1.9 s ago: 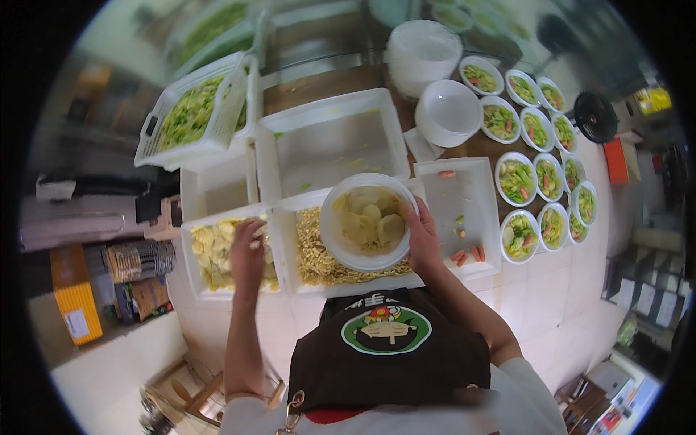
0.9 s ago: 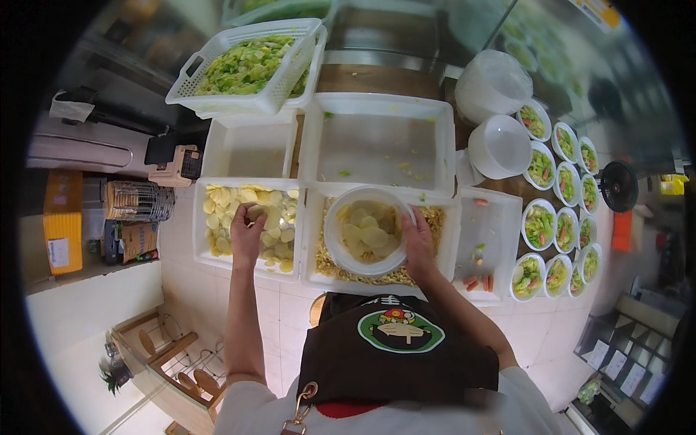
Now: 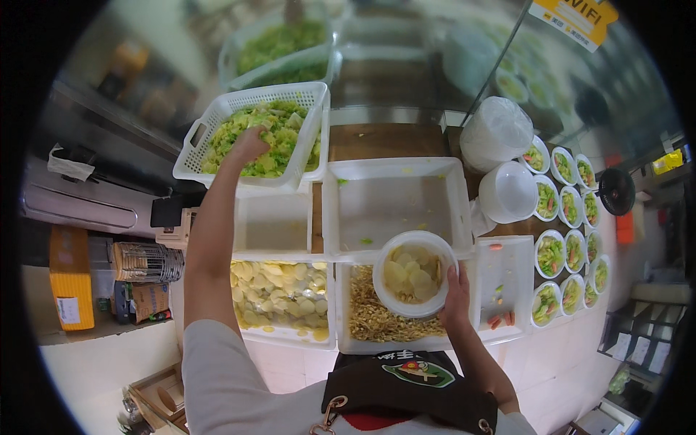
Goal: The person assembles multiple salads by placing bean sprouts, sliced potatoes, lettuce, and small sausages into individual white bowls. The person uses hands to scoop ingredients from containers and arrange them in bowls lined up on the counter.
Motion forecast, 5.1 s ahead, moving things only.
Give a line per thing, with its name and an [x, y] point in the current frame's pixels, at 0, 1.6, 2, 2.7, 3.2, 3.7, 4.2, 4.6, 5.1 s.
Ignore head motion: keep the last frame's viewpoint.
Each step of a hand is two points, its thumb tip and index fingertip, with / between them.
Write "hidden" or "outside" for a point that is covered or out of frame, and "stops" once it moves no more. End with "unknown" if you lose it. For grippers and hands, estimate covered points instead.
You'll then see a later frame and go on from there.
white bowl: [415, 274] [402, 261] [438, 262] [505, 282] [513, 291] [549, 343] [554, 342] [563, 309] [600, 227]
small pink sausage: hidden hidden hidden hidden hidden hidden [536, 324] [561, 316] [597, 234]
left hand: [268, 150]/[266, 130] [267, 136]/[266, 116] [449, 260]/[454, 238] [226, 98]/[228, 90] [504, 318]/[521, 311] [514, 296]/[517, 295] [527, 322]/[529, 317] [550, 322]/[560, 312] [407, 334]/[409, 329]
right hand: [451, 269]/[450, 257] [438, 252]/[432, 241] [470, 254]/[462, 244] [526, 289]/[519, 277] [527, 298]/[522, 288] [554, 355]/[551, 349] [554, 353]/[553, 347] [567, 318]/[567, 310] [601, 242]/[601, 241]

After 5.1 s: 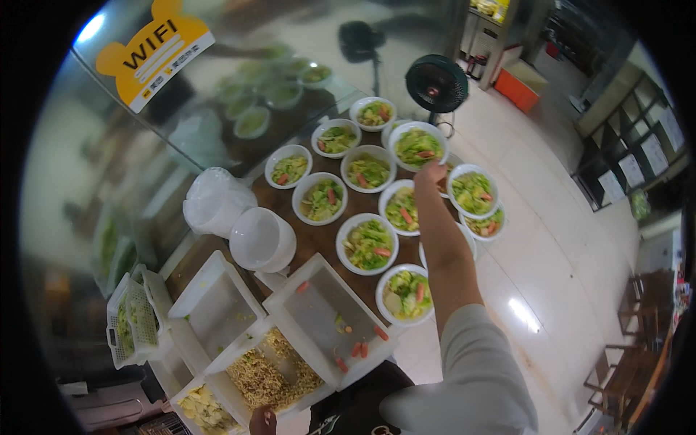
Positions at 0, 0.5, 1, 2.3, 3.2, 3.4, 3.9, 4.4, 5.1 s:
white bowl: [419, 147] [386, 141] stops
white bowl: [260, 238] [260, 238] [253, 245] [252, 362] [236, 396] [243, 397] [240, 388] [217, 410] [221, 403]
small pink sausage: [425, 154] [408, 156] hidden hidden hidden hidden hidden hidden hidden
left hand: [272, 414]/[270, 410] [269, 414]/[266, 408] [270, 430]/[266, 424] [245, 398]/[237, 389] [219, 402]/[213, 396] [222, 423]/[209, 420] [220, 402]/[207, 401] [210, 423]/[200, 415] [232, 420]/[219, 415]
right hand: [436, 157]/[437, 154] [405, 180]/[401, 180] [281, 221]/[282, 204] [291, 321]/[285, 310] [257, 359]/[256, 354] [268, 360]/[267, 353] [265, 351]/[272, 341] [234, 379]/[234, 373] [243, 370]/[241, 366]

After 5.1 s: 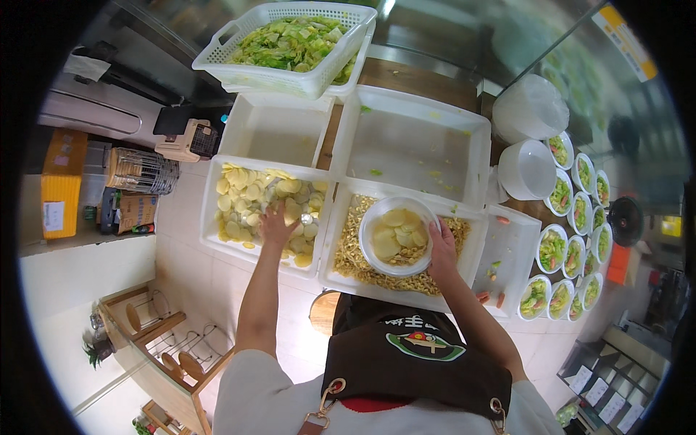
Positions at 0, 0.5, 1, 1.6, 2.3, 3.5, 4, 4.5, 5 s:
white bowl: [399, 235] [384, 230] [394, 219] [414, 209] [392, 151] [408, 162] [450, 191] [507, 245] [531, 278]
left hand: [287, 223]/[279, 205] [312, 220]/[311, 201] [295, 52]/[293, 32] [308, 53]/[316, 40] [396, 171]/[405, 140] [325, 40]/[328, 34] [444, 212]/[456, 202] [497, 211]/[508, 202] [516, 239]/[526, 236]
right hand: [433, 223]/[427, 216] [416, 217]/[411, 210] [427, 214]/[424, 205] [446, 214]/[441, 207] [425, 149]/[417, 146] [440, 169]/[436, 162] [467, 190]/[461, 180] [505, 233]/[499, 220] [537, 280]/[531, 270]

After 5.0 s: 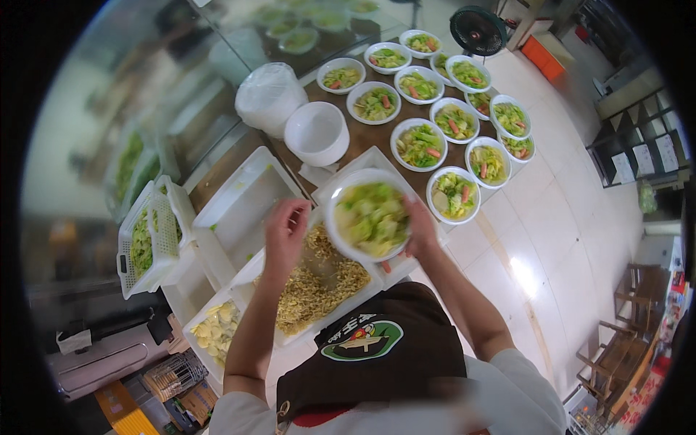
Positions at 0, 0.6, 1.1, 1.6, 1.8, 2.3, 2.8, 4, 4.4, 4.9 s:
white bowl: [371, 215] [471, 217] [450, 183] [424, 128] [408, 62] [425, 43] [433, 44] stops
white bowl: [315, 132] [315, 132] [315, 132] [315, 132] [315, 132] [315, 132] [313, 132] [421, 206] [418, 229] [366, 234]
small pink sausage: hidden [409, 236] [464, 203] [438, 145] [424, 73] [440, 48] [447, 49] stops
left hand: [309, 216]/[310, 205] [410, 242]/[408, 233] [412, 217]/[410, 193] [398, 150]/[396, 141] [389, 80]/[387, 76] [417, 49]/[418, 53] [334, 142]/[325, 132] [343, 248]/[330, 227] [361, 279]/[357, 264] [308, 288]/[298, 277]
right hand: [405, 197]/[402, 191] [499, 219]/[494, 211] [477, 181]/[470, 176] [469, 157]/[463, 151] [514, 211]/[510, 205] [476, 340]/[473, 341] [480, 299]/[477, 300] [449, 208]/[445, 202] [446, 229]/[444, 224] [391, 226]/[389, 215]

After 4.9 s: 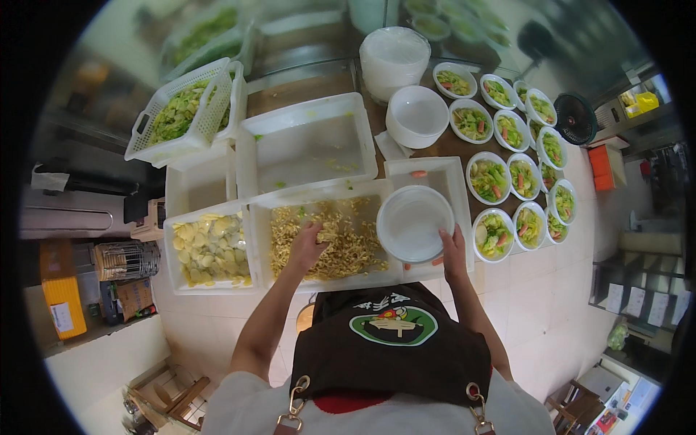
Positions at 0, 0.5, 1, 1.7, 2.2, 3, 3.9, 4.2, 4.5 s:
white bowl: [415, 224] [379, 225] [357, 237] [369, 228] [350, 226] [371, 208] [321, 220] [280, 234] [285, 232]
left hand: [327, 243]/[322, 228] [299, 240]/[291, 226] [309, 233]/[307, 217] [305, 249]/[305, 240] [341, 234]/[344, 223] [241, 261]/[226, 253] [223, 236]/[217, 232] [245, 245]/[239, 230] [266, 231]/[264, 217]
right hand: [441, 230]/[441, 219] [402, 227]/[405, 211] [381, 235]/[381, 218] [401, 225]/[397, 216] [381, 219]/[377, 207] [404, 205]/[408, 198] [355, 208]/[354, 198] [312, 219]/[310, 210] [317, 218]/[313, 209]

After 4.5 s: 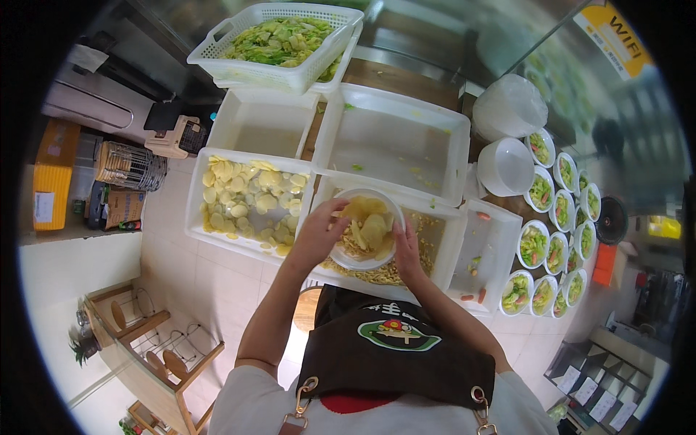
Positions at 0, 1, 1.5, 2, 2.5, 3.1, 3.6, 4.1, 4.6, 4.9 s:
white bowl: [364, 228] [365, 225] [381, 220] [398, 214] [388, 204] [374, 190] [372, 153] [414, 186] [466, 312] [485, 341]
left hand: [346, 219]/[345, 203] [297, 203]/[297, 189] [285, 71]/[286, 60] [267, 69]/[266, 53] [297, 79]/[283, 58] [281, 44]/[285, 31] [389, 165]/[392, 134] [429, 187]/[440, 175] [493, 266]/[496, 265] [468, 297]/[470, 296]
right hand: [397, 226]/[393, 213] [400, 224]/[397, 211] [418, 223]/[413, 212] [432, 228]/[429, 221] [422, 213]/[420, 204] [411, 199]/[405, 189] [411, 162]/[400, 154] [451, 200]/[439, 188] [488, 327]/[478, 313] [499, 363]/[493, 353]

